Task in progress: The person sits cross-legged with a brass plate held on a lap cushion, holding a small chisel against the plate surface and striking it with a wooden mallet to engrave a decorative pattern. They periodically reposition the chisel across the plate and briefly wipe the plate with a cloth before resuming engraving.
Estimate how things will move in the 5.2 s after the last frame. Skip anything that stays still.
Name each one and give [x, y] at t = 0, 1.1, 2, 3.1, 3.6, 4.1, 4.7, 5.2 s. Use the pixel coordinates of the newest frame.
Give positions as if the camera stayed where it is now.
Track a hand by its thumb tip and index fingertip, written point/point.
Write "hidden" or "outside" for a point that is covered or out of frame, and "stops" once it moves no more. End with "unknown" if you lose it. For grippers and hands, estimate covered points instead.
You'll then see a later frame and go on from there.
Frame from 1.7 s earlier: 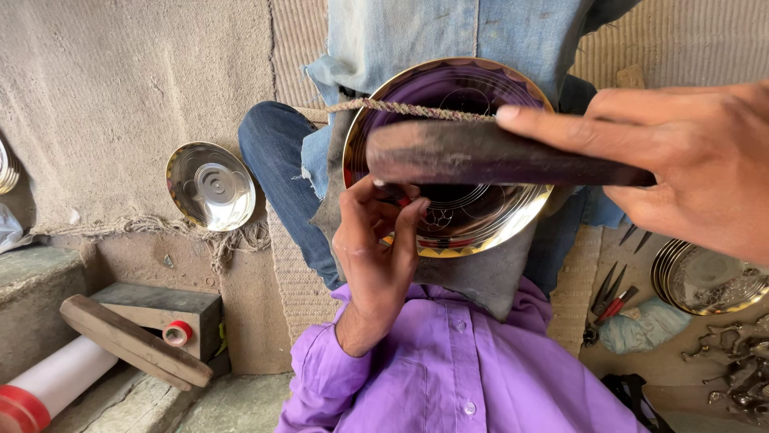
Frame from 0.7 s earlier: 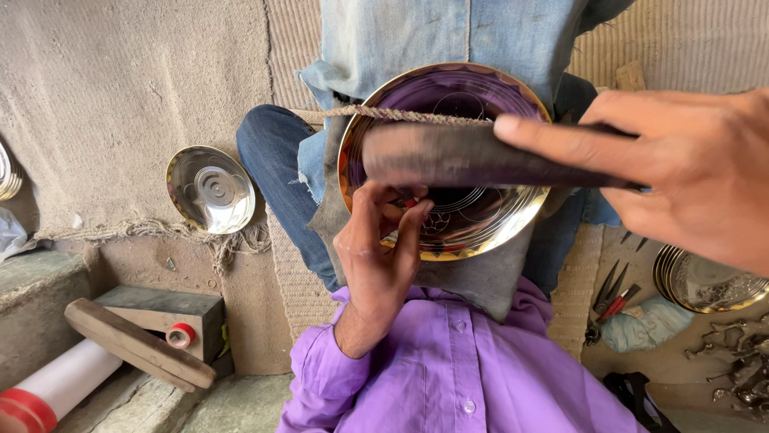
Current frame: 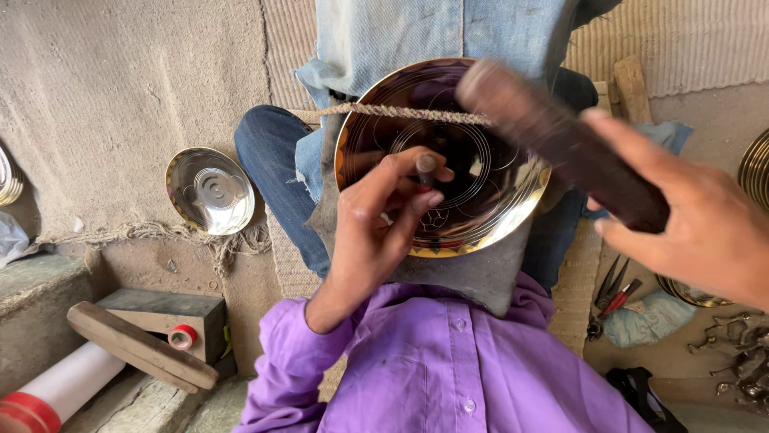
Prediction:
dark wooden mallet: [562, 147] [557, 254] [499, 132] [580, 188] [666, 288] [578, 202] [515, 120] [496, 115]
small metal chisel with red band: [425, 178] [478, 229] [389, 184] [462, 192] [481, 230] [461, 193] [394, 183] [387, 179]
left hand: [437, 192]/[435, 153] [462, 245]/[515, 219] [409, 193]/[379, 167] [451, 210]/[475, 167] [456, 246]/[511, 224] [432, 210]/[474, 172] [415, 191]/[387, 167] [410, 189]/[378, 167]
right hand: [600, 226]/[585, 116] [552, 278]/[588, 262] [591, 172]/[535, 101] [587, 245]/[622, 176] [582, 288]/[675, 267] [575, 246]/[613, 195] [610, 166]/[560, 88] [608, 154]/[541, 88]

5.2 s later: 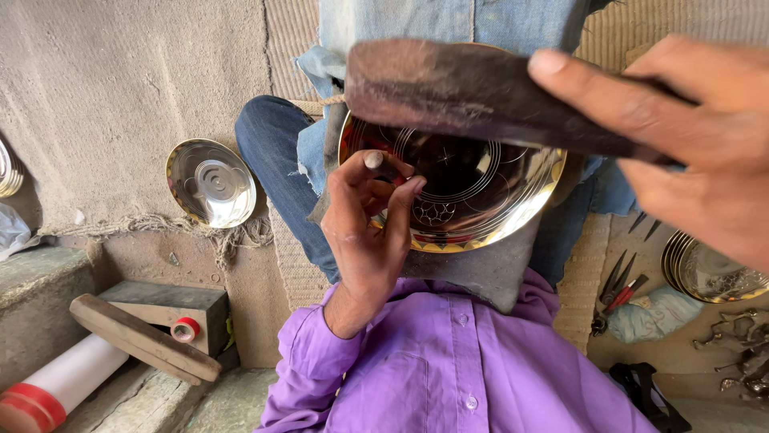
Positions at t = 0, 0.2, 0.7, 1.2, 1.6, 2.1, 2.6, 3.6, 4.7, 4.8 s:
dark wooden mallet: [505, 102] [601, 58] [558, 154] [638, 203] [663, 237] [603, 208] [680, 86] [699, 275] [626, 203] [593, 203]
small metal chisel with red band: [387, 171] [388, 174] [457, 177] [483, 192] [488, 199] [453, 157] [425, 181] [516, 223] [503, 201] [500, 200]
left hand: [412, 180]/[378, 157] [415, 181]/[380, 159] [457, 191]/[473, 151] [458, 207]/[512, 166] [463, 216]/[519, 187] [454, 176]/[474, 144] [446, 187]/[434, 162] [486, 233]/[553, 209] [481, 227]/[524, 176] [476, 220]/[520, 168]
right hand: [624, 145]/[556, 72] [611, 129]/[577, 26] [626, 201]/[610, 120] [589, 256]/[624, 214] [580, 264]/[651, 238] [556, 252]/[610, 197] [569, 167]/[649, 120] [619, 281]/[719, 256] [595, 259]/[644, 189] [598, 255]/[621, 203]

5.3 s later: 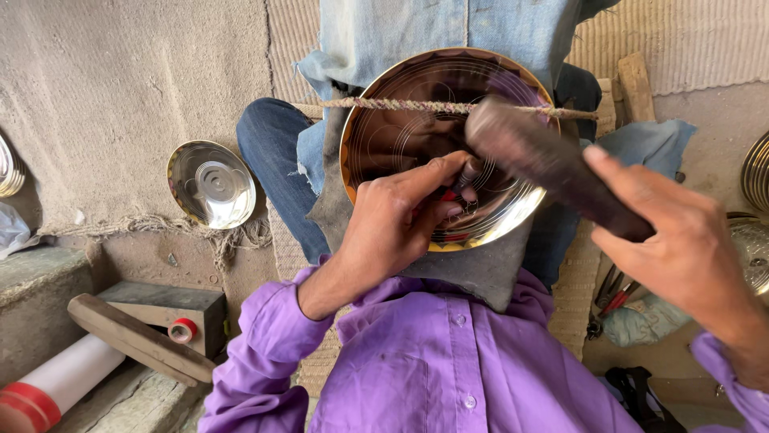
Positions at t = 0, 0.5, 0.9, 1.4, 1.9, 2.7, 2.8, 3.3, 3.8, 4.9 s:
dark wooden mallet: [558, 168] [509, 141] [485, 147] [521, 135] [556, 136] [608, 195] [551, 197] [499, 122] [524, 111] [737, 111]
small metal chisel with red band: [459, 184] [386, 192] [389, 199] [422, 179] [444, 179] [475, 200] [462, 193] [398, 189] [409, 187] [459, 181]
left hand: [452, 207]/[465, 151] [411, 197]/[375, 175] [411, 197]/[368, 177] [435, 200]/[412, 153] [450, 204]/[447, 150] [455, 222]/[494, 171] [447, 210]/[473, 160] [417, 200]/[387, 172] [433, 198]/[402, 175] [463, 209]/[463, 156]
right hand: [603, 226]/[599, 150] [594, 183]/[546, 118] [598, 164]/[512, 106] [605, 166]/[541, 93] [611, 198]/[582, 106] [584, 253]/[616, 188] [594, 247]/[592, 181] [596, 170]/[527, 99] [604, 150]/[554, 72] [658, 199]/[680, 181]

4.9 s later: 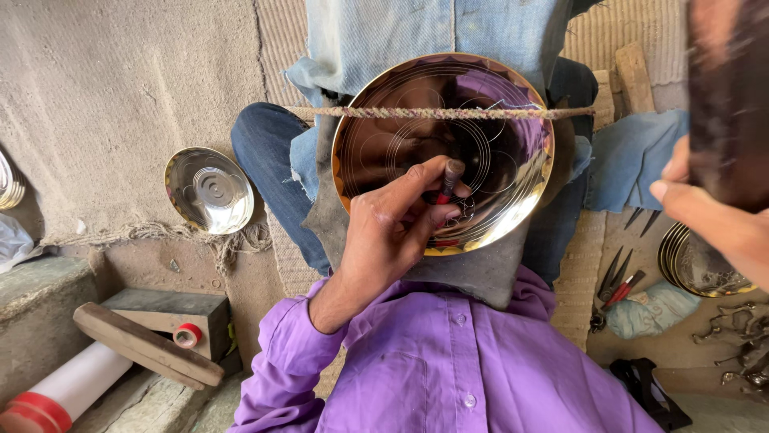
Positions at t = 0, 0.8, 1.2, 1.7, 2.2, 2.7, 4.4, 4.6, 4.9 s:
dark wooden mallet: [731, 102] [579, 228] [679, 289] [615, 196] [507, 153] [502, 147] [654, 175] [650, 176] [641, 184]
small metal chisel with red band: [448, 184] [481, 200] [491, 228] [475, 206] [403, 189] [396, 194] hidden hidden [269, 335]
left hand: [454, 212]/[451, 159] [467, 226]/[502, 180] [468, 242]/[521, 214] [456, 222]/[492, 179] [419, 199]/[399, 166] [417, 197]/[382, 177] unknown
right hand: [653, 193]/[674, 175] [574, 275]/[611, 216] [592, 277]/[631, 263] [585, 252]/[640, 188] [601, 198]/[536, 126] [609, 158]/[514, 108] [574, 230]/[638, 176] [570, 236]/[635, 177] [548, 238]/[611, 195]

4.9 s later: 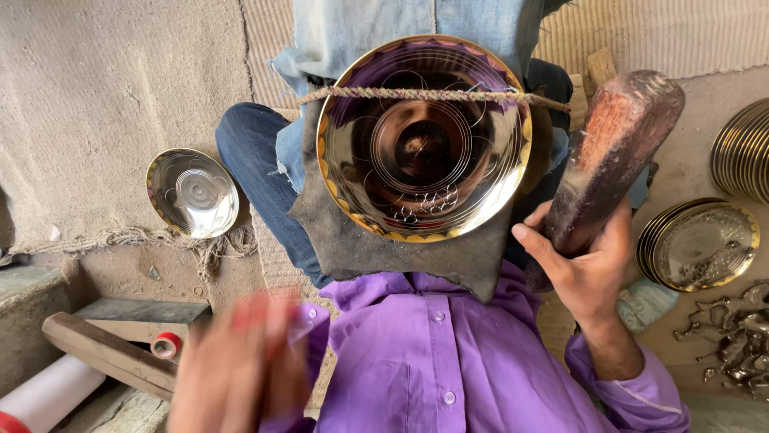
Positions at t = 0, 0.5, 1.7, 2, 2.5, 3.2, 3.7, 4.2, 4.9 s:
dark wooden mallet: [604, 171] [589, 131] [679, 114] [704, 138] [526, 95] [500, 133] [564, 104] [705, 192] [575, 182]
small metal chisel with red band: [255, 313] [325, 133] [434, 155] [436, 157] [418, 157] [394, 179] [431, 167] [450, 166] [469, 186]
left hand: [276, 314]/[252, 319] [327, 146]/[319, 116] [437, 181]/[434, 130] [437, 182]/[438, 133] [424, 176]/[414, 132] [410, 182]/[377, 156] [434, 182]/[424, 140] [443, 186]/[453, 134] [452, 209]/[489, 164]
right hand: [524, 226]/[578, 182] [513, 197]/[578, 147] [591, 202]/[648, 170] [616, 190]/[641, 180] [593, 163]/[558, 86] [608, 144]/[519, 96] [573, 193]/[606, 82] [631, 206]/[652, 197] [574, 239]/[607, 178]

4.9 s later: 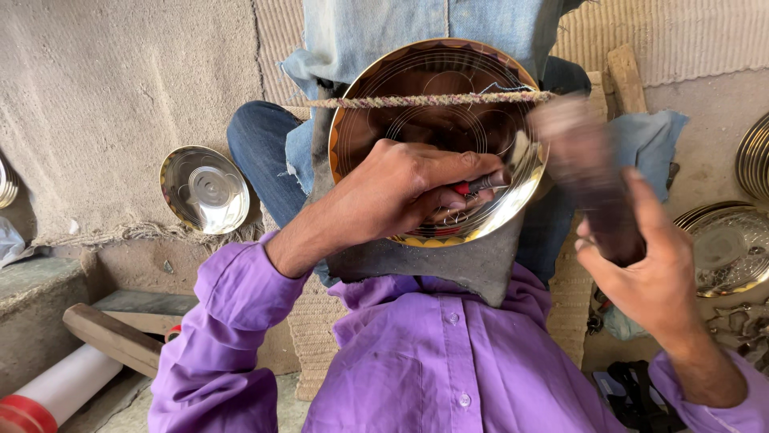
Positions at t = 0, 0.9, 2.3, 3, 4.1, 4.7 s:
dark wooden mallet: [589, 180] [563, 220] [512, 65] [580, 131] [583, 168] [490, 108]
small metal chisel with red band: [477, 184] [480, 205] [398, 166] [460, 169] [461, 178] [389, 171]
left hand: [459, 207]/[498, 161] [456, 214]/[508, 185] [422, 176]/[390, 152] [457, 189]/[463, 150] [435, 197]/[472, 148] [411, 185]/[386, 160]
right hand: [586, 239]/[623, 176] [582, 251]/[615, 228] [600, 124]/[547, 36] [621, 201]/[608, 108] [595, 230]/[640, 176] [593, 145]/[530, 63]

